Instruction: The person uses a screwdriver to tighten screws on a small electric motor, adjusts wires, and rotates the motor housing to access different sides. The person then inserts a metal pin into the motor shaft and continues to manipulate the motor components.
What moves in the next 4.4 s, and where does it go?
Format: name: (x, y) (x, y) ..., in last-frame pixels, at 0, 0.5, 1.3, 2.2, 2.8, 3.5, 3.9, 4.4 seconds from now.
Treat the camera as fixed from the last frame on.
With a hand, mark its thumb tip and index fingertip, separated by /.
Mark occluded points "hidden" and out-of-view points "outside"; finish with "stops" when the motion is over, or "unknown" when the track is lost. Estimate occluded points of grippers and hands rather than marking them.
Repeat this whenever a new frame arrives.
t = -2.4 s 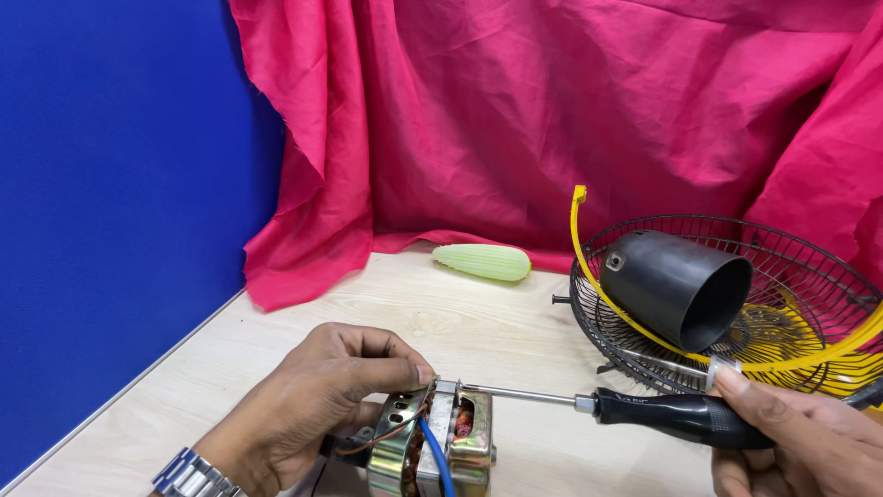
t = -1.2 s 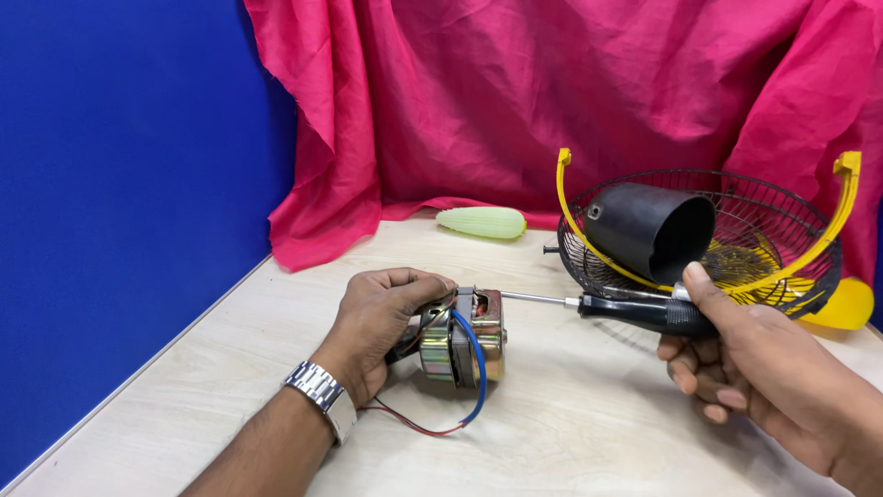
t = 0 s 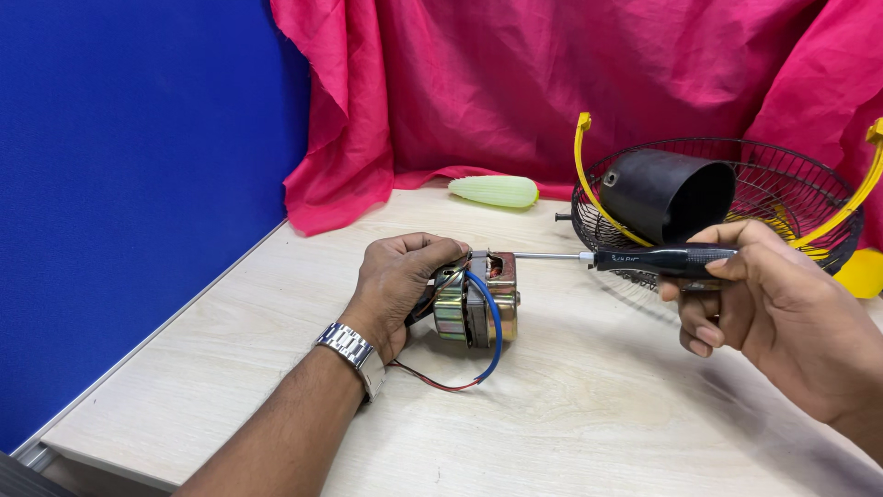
right hand: (723, 258)/(697, 251) (732, 232)/(680, 275) (738, 224)/(688, 259) (732, 240)/(691, 227) (749, 219)/(685, 256) (733, 231)/(698, 291) (746, 243)/(728, 221) (746, 230)/(711, 240)

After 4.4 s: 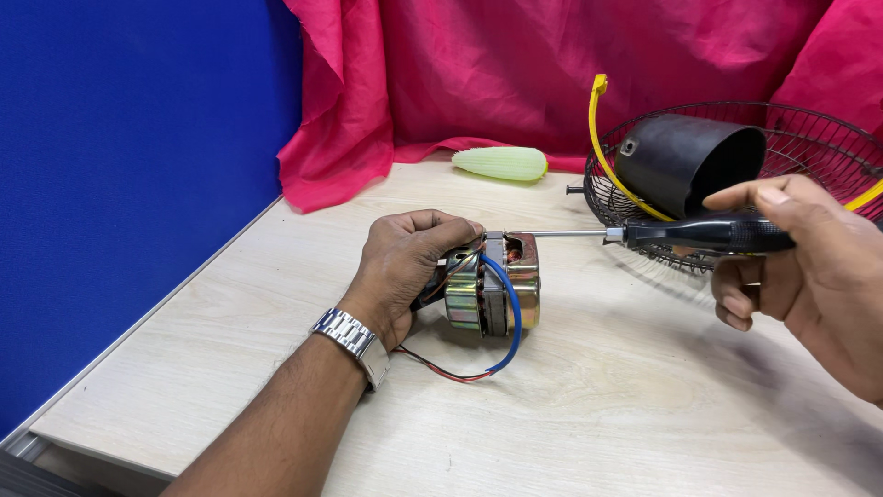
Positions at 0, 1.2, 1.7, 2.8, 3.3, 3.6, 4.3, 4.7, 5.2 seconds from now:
right hand: (769, 202)/(730, 214) (765, 210)/(731, 252) (771, 221)/(744, 210) (768, 208)/(738, 208) (795, 190)/(727, 243) (785, 196)/(749, 197) (774, 195)/(731, 237) (814, 172)/(720, 199) (784, 190)/(742, 195)

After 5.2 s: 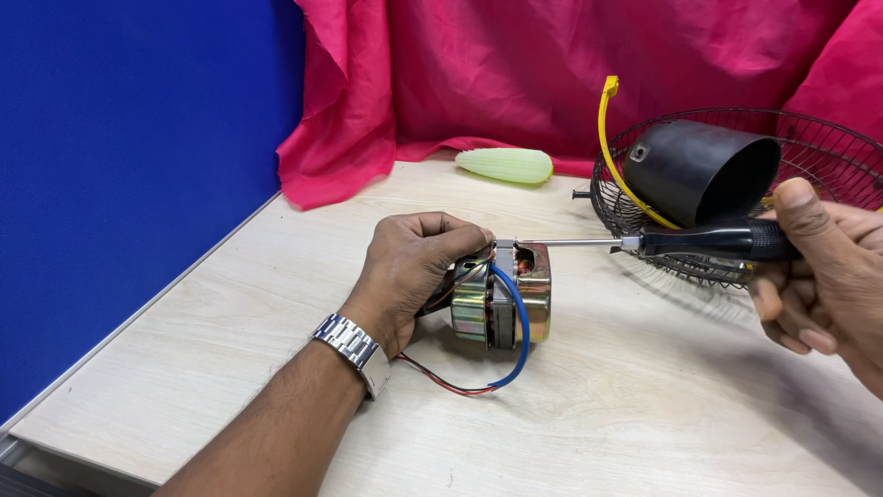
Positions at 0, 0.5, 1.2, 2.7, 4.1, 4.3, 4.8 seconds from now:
small metal electric motor with wires: (499, 294) (502, 295) (500, 299) (502, 292) (508, 296) (508, 299) (516, 314)
black-handled screwdriver: (671, 243) (672, 236) (674, 238) (682, 244) (679, 242) (691, 241) (700, 263)
left hand: (486, 238)/(484, 241) (488, 237)/(486, 240) (484, 242)/(482, 246) (489, 237)/(486, 243) (489, 242)/(490, 246) (494, 239)/(494, 245) (499, 254)/(500, 263)
right hand: (794, 203)/(750, 207) (773, 220)/(750, 215) (770, 209)/(736, 243) (752, 238)/(742, 226) (742, 234)/(727, 213) (757, 227)/(736, 213) (774, 249)/(749, 248)

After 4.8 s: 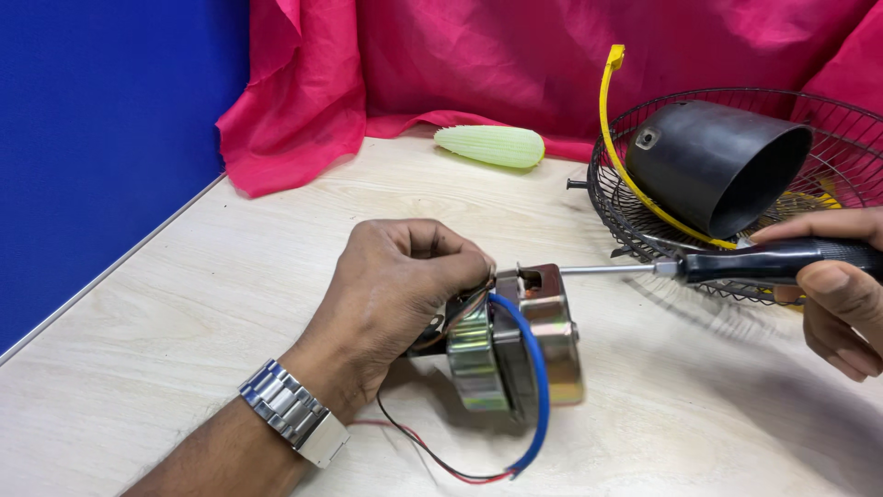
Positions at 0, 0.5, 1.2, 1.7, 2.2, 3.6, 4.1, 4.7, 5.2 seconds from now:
small metal electric motor with wires: (513, 342) (521, 394) (586, 462) (574, 385) (644, 373) (657, 418) (651, 426) (603, 406) (577, 375)
black-handled screwdriver: (712, 266) (714, 293) (688, 307) (662, 347) hidden (661, 335) stops
left hand: (494, 267)/(494, 275) (468, 236)/(478, 279) outside/(555, 387) (547, 450)/(623, 395) (626, 439)/(666, 475) (592, 322)/(651, 298) (586, 326)/(642, 330) (701, 470)/(618, 301) (666, 477)/(584, 289)
right hand: (803, 258)/(766, 251) (795, 273)/(759, 257) (726, 321)/(718, 282) (691, 384)/(714, 327) outside/(687, 278) outside/(699, 322) outside/(678, 329) outside/(644, 313) (609, 468)/(606, 321)

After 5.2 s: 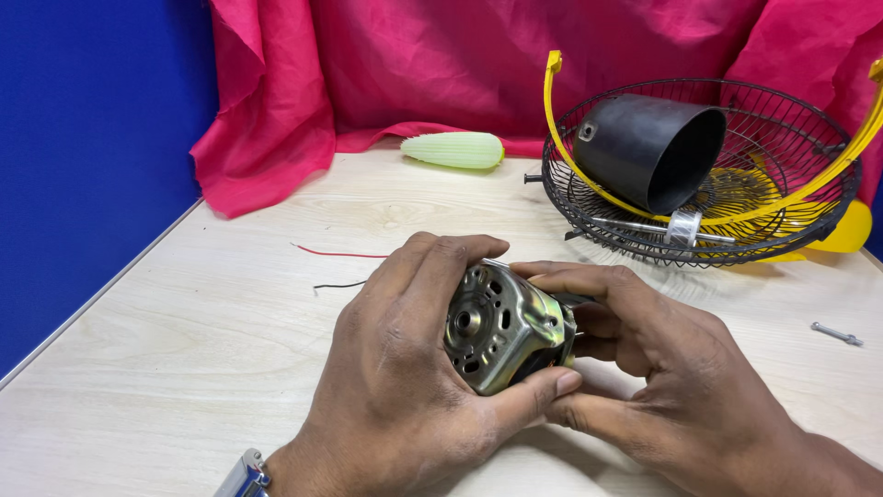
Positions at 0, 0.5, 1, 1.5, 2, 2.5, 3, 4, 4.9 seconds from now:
small metal electric motor with wires: (508, 329) (506, 328) (510, 348) (522, 345) (502, 343) (508, 348) stops
small silver bolt with nut: (836, 334) (836, 334) (836, 334) (818, 323) (807, 317) (726, 253) (593, 415) (592, 420) (582, 416)
left hand: (574, 394)/(498, 253) (563, 386)/(501, 262) (564, 397)/(529, 285) (572, 431)/(531, 258) (550, 434)/(493, 251) (487, 382)/(418, 266) (589, 434)/(579, 397) (595, 442)/(555, 398) (593, 452)/(559, 396)
right hand: (544, 405)/(530, 281) (556, 401)/(521, 283) (552, 406)/(533, 291) (658, 387)/(632, 305) (812, 324)/(813, 293) (758, 238)/(729, 232) (631, 385)/(615, 355) (626, 421)/(618, 391) (615, 424)/(618, 399)

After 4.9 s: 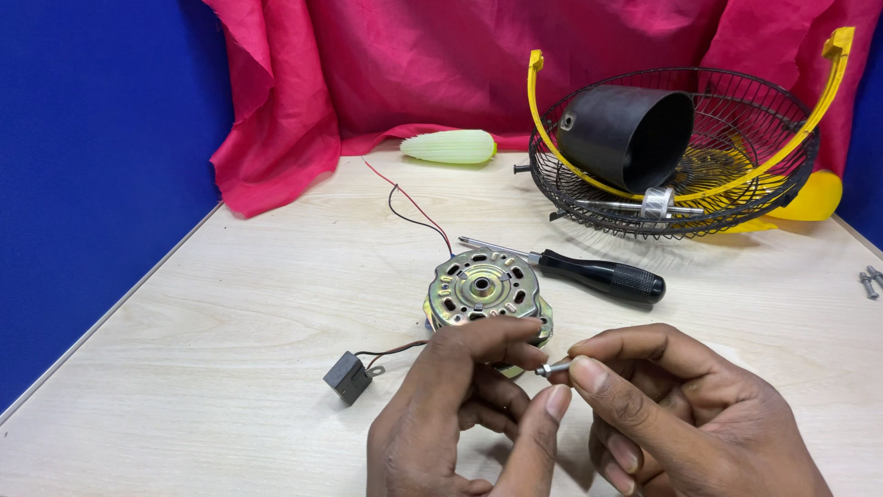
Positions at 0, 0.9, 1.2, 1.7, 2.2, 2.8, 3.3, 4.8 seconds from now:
small silver bolt with nut: (559, 367) (562, 367) (557, 367) (562, 372) (560, 370) (556, 374) (567, 364) (548, 383)
left hand: (559, 384)/(532, 343) (559, 384)/(536, 350) (558, 387)/(523, 334) (538, 370)/(523, 381) (560, 394)/(534, 356) (511, 356)/(515, 388) (547, 363)/(531, 366) (510, 355)/(513, 393)
right hand: (594, 380)/(599, 360) (599, 378)/(598, 354) (597, 379)/(594, 358) (588, 397)/(589, 368) (593, 381)/(594, 357) (589, 387)/(592, 358) (599, 386)/(597, 358) (579, 401)/(588, 370)

